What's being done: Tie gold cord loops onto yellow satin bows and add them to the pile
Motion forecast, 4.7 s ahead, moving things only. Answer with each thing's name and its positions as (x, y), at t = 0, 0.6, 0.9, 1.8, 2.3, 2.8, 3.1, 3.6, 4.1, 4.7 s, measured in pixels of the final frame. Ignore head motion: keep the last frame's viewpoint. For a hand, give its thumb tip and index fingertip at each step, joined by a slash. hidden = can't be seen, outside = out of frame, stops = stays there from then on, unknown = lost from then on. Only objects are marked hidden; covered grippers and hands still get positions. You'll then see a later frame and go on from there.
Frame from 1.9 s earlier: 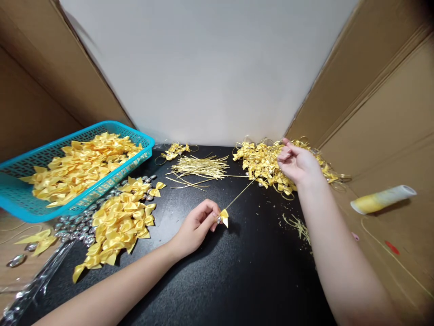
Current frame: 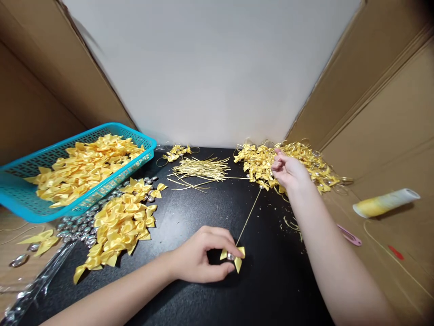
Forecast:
yellow satin bow with silver bell: (233, 257) hidden hidden (232, 266) (234, 261) (226, 254) stops
short gold cord: (237, 178) (237, 178) (237, 178) (228, 180) (232, 172) (214, 207) (212, 222) (215, 226) (217, 225) (220, 223)
long yellow thread with needle: (250, 216) (233, 202) (225, 206) (229, 202) stops
left hand: (233, 268)/(245, 262) (202, 246)/(210, 251) (209, 267)/(214, 264) (221, 274)/(225, 268) (226, 266)/(227, 265) (219, 214)/(223, 194) (212, 208)/(211, 209) (221, 208)/(221, 221) (224, 215)/(227, 210) (228, 218)/(232, 216)
right hand: (273, 154)/(278, 150) (259, 153)/(260, 154) (233, 162)/(233, 163) (234, 178)/(235, 173) (243, 164)/(244, 157) (242, 194)/(242, 199) (232, 216)/(234, 218) (231, 216)/(228, 225) (231, 216)/(231, 218) (234, 217)/(234, 218)

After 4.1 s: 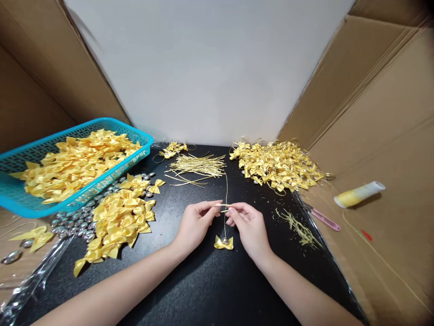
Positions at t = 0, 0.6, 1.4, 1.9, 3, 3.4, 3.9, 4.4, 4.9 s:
short gold cord: (223, 207) (226, 206) (223, 213) (231, 224) (228, 224) stops
left hand: (222, 207)/(224, 203) (226, 209)/(229, 209) (222, 212)/(216, 216) (225, 220)/(222, 221) (220, 217)/(222, 214) (220, 217)/(224, 215) (224, 220)/(227, 214) (223, 219)/(222, 228) (222, 219)/(221, 229)
right hand: (229, 207)/(228, 210) (232, 208)/(231, 209) (227, 214)/(231, 213) (227, 216)/(233, 216) (231, 219)/(233, 228) (228, 219)/(227, 224) (231, 219)/(231, 231) stops

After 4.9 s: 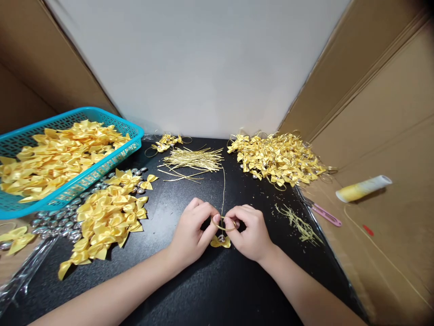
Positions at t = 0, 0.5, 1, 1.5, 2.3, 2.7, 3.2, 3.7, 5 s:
yellow satin bow with silver bell: (220, 241) (220, 241) (221, 241) (221, 233) (221, 221) (221, 219) (220, 217) (220, 215) (217, 213)
short gold cord: (223, 229) (226, 228) (228, 221) (229, 228) (239, 247) (235, 253) (238, 248) (238, 234) (278, 176)
long yellow thread with needle: (224, 192) (224, 192) (224, 192) (224, 192) (224, 192) (224, 192) (224, 192) (224, 192) (243, 192)
left hand: (218, 217)/(217, 227) (219, 218)/(219, 227) (214, 243)/(214, 233) (218, 237)/(217, 233) (218, 219)/(216, 228) (219, 216)/(217, 213) (218, 219)/(213, 216) (219, 222)/(222, 218) (218, 211)/(217, 217)
right hand: (228, 220)/(228, 229) (225, 219)/(227, 229) (230, 221)/(234, 229) (227, 230)/(232, 240) (239, 234)/(238, 243) (237, 242)/(232, 249) (237, 238)/(234, 246) (234, 229)/(232, 237) (269, 180)/(283, 188)

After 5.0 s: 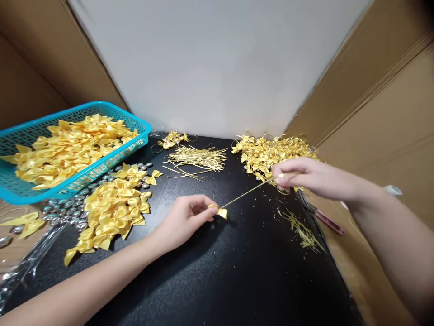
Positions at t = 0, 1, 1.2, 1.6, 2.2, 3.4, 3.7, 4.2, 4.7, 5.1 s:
yellow satin bow with silver bell: (219, 212) (223, 220) (223, 219) (222, 219) (223, 218) (223, 220) (223, 220) (227, 218) (224, 221) (223, 220)
short gold cord: (283, 179) (228, 230) (229, 230) (229, 232) (230, 231) (228, 233) (228, 232) (224, 229) (221, 223) (219, 222)
long yellow thread with needle: (246, 193) (226, 184) (226, 184) (229, 186) stops
left hand: (219, 210)/(219, 216) (223, 225)/(224, 220) (222, 225)/(224, 221) (222, 227)/(223, 218) (219, 225)/(222, 215) (225, 225)/(225, 225) (226, 224)/(226, 226) (226, 224)/(224, 228) (223, 226)/(221, 232) (223, 226)/(220, 232)
right hand: (273, 183)/(287, 192) (230, 220)/(229, 227) (230, 222)/(230, 230) (230, 221)/(232, 231) (233, 221)/(234, 229) (231, 221)/(233, 230) (230, 222)/(231, 231) (231, 222)/(237, 234) (232, 219)/(227, 221) (231, 218)/(229, 221)

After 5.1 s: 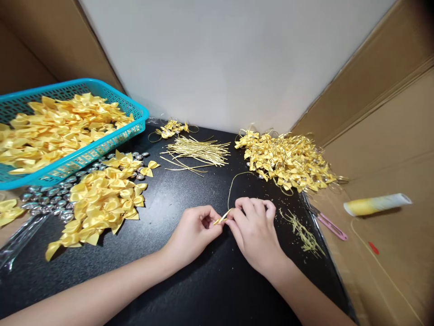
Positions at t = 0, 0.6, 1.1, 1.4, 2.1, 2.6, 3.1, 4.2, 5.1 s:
yellow satin bow with silver bell: (222, 218) (205, 193) (186, 176) (177, 165) (176, 166) (167, 201) (197, 231) (200, 246) (231, 205)
short gold cord: (218, 221) (204, 201) (179, 180) (171, 168) (166, 161) (148, 199) (176, 223) (177, 235) (219, 202)
long yellow thread with needle: (231, 184) (221, 218) (216, 198) (216, 190) (225, 179) (219, 193) (236, 203) (239, 203) (237, 213)
left hand: (222, 225)/(218, 231) (208, 196)/(203, 201) (188, 178)/(183, 183) (180, 169)/(176, 171) (179, 173)/(174, 174) (168, 210)/(174, 200) (193, 238)/(186, 234) (199, 250)/(196, 241) (232, 208)/(225, 210)
right hand: (231, 217)/(229, 220) (229, 242)/(239, 255) (243, 217)/(246, 232) (246, 208)/(246, 217) (262, 189)/(262, 190) (254, 193)/(256, 195) (274, 180)/(275, 179) (269, 172)/(273, 174) (241, 218)/(244, 234)

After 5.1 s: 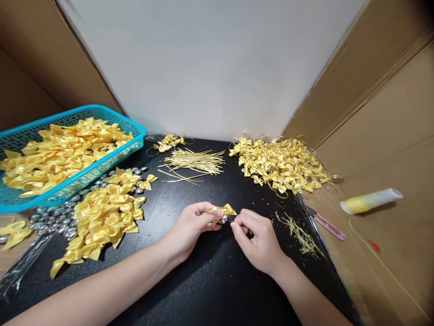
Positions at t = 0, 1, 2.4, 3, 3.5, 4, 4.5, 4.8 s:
left hand: (226, 215)/(219, 218) (226, 219)/(220, 223) (228, 224)/(224, 227) stops

